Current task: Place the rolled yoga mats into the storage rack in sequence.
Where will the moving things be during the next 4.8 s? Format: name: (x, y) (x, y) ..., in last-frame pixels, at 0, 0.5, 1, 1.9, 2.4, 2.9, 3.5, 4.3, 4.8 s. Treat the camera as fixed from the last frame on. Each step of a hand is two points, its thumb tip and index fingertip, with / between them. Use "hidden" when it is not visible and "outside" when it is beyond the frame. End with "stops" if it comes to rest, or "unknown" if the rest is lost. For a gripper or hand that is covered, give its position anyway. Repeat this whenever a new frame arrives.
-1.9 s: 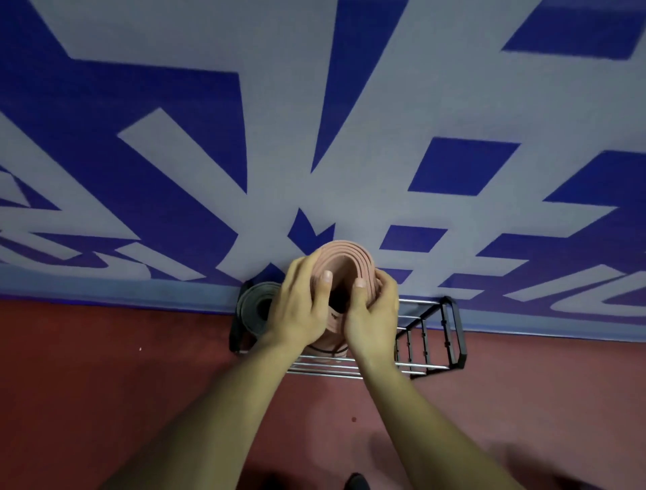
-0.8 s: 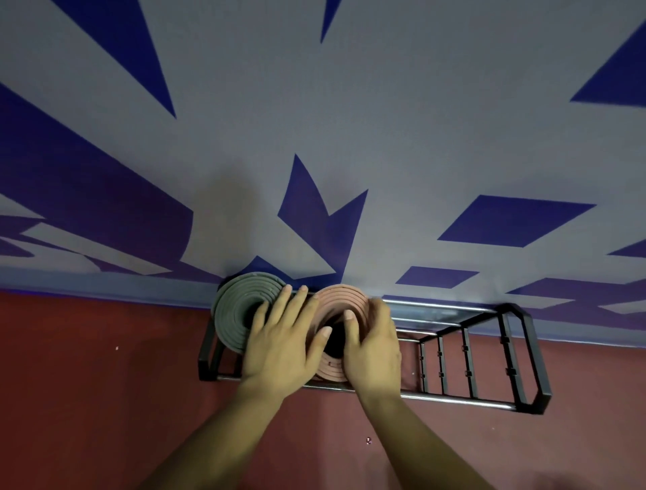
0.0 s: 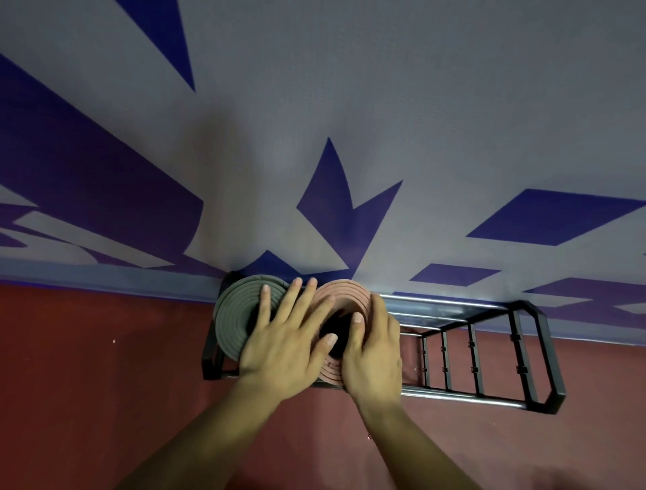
left hand: (327, 334)/(323, 299) (326, 328)/(311, 292) (335, 332)/(319, 291) (476, 426)/(466, 372) outside outside outside unknown
right hand: (360, 314)/(377, 290) (371, 305)/(383, 289) (372, 311)/(383, 291) (509, 424)/(517, 386) outside outside outside unknown

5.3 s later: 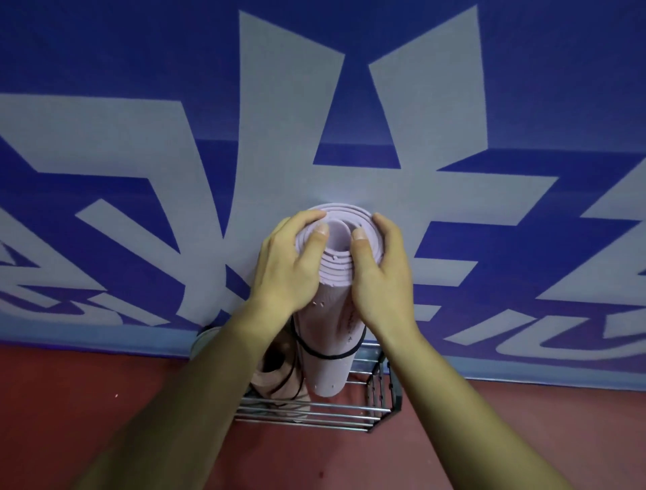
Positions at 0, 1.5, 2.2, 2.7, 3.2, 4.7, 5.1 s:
tightly rolled lavender yoga mat: (332, 305) (339, 345) (336, 381) (321, 385) (323, 376) (311, 375) (311, 375)
left hand: (318, 226)/(325, 214) (322, 314)/(327, 307) (318, 349)/(321, 345) (308, 354)/(305, 342) (309, 350)/(308, 337) (427, 412)/(423, 389) outside
right hand: (361, 230)/(373, 212) (348, 322)/(360, 306) (337, 357)/(346, 346) (325, 349)/(330, 333) (329, 342)/(332, 329) (441, 420)/(445, 395) outside

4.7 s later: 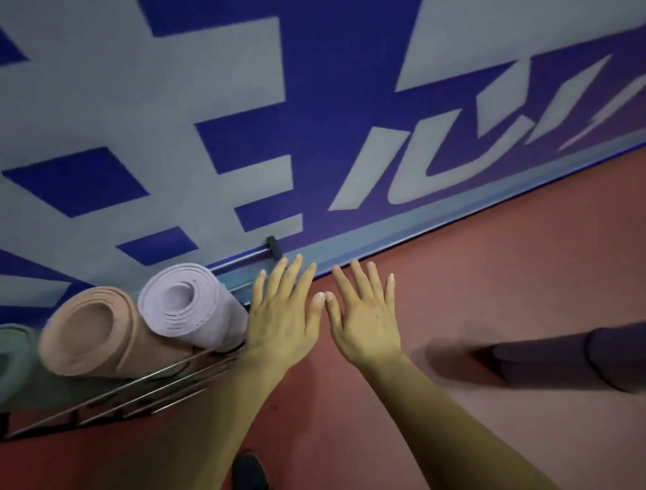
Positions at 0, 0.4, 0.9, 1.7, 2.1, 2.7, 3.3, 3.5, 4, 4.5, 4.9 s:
loosely rolled lavender yoga mat: (585, 361) (585, 361) (585, 361) (559, 342) (498, 304) (297, 319) (201, 158) (198, 146) (222, 102) (208, 118) (213, 122)
left hand: (315, 294)/(309, 270) (591, 344)/(557, 312) outside outside outside unknown
right hand: (332, 293)/(335, 265) (617, 345)/(594, 309) outside outside outside unknown

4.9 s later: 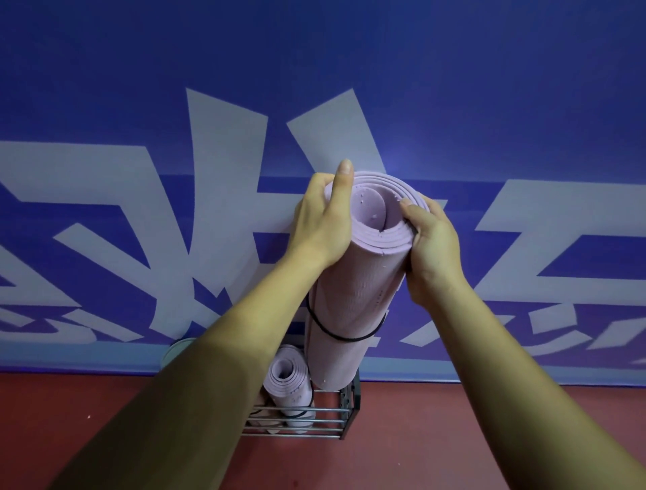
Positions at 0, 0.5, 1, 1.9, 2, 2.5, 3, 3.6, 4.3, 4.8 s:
loosely rolled lavender yoga mat: (355, 285) (360, 287) (352, 301) (345, 296) (344, 298) (351, 303) (345, 305) (339, 329) (339, 339) (334, 349)
left hand: (341, 160)/(345, 191) (351, 185)/(351, 187) (336, 232)/(343, 214) (328, 209)/(332, 215) (328, 208)/(333, 216) (344, 219)/(346, 226) (329, 232)/(331, 232) (326, 288)/(326, 280) (324, 320)/(325, 308) (320, 334)/(319, 322)
right hand: (400, 207)/(394, 196) (404, 213)/(400, 200) (389, 250)/(397, 225) (381, 230)/(383, 209) (380, 231)/(382, 208) (394, 240)/(398, 221) (382, 248)/(386, 229) (364, 296)/(368, 276) (359, 323)/(361, 306) (352, 338)/(356, 322)

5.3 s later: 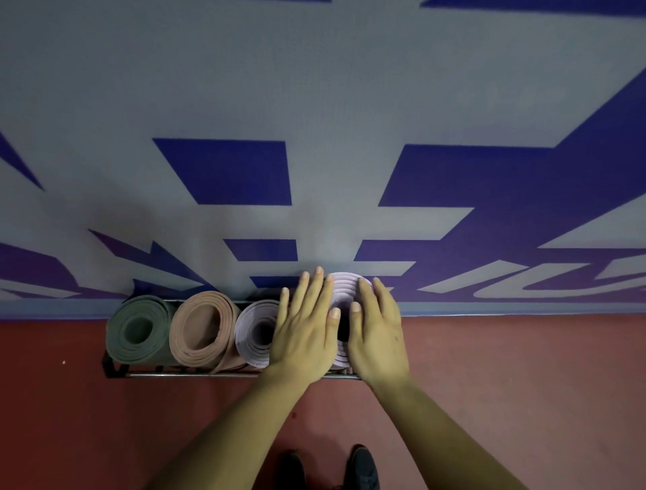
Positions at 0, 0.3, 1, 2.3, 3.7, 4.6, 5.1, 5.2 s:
left hand: (328, 302)/(324, 278) (325, 305)/(320, 281) (328, 321)/(321, 300) (301, 329)/(295, 306) (295, 336)/(288, 309) (214, 342)/(212, 320) (199, 355)/(205, 328) (200, 355)/(206, 328)
right hand: (361, 304)/(364, 280) (354, 309)/(360, 284) (342, 325)/(351, 303) (318, 324)/(330, 300) (315, 327)/(328, 303) (269, 338)/(276, 309) (212, 357)/(238, 320) (210, 352)/(239, 320)

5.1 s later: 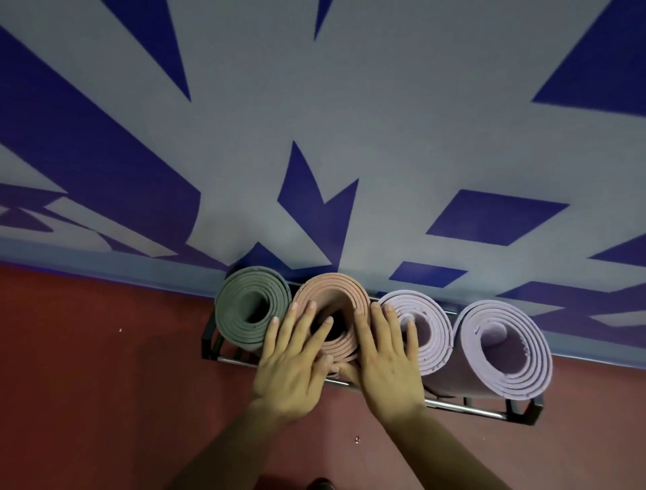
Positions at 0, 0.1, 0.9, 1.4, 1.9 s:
left hand: (325, 351)/(327, 318) (327, 351)/(328, 319) (336, 344)/(324, 324) (369, 338)/(362, 310) (374, 333)/(365, 302)
right hand: (337, 356)/(363, 315) (339, 350)/(364, 316) (344, 359)/(362, 310) (395, 333)/(400, 302) (394, 330)/(404, 301)

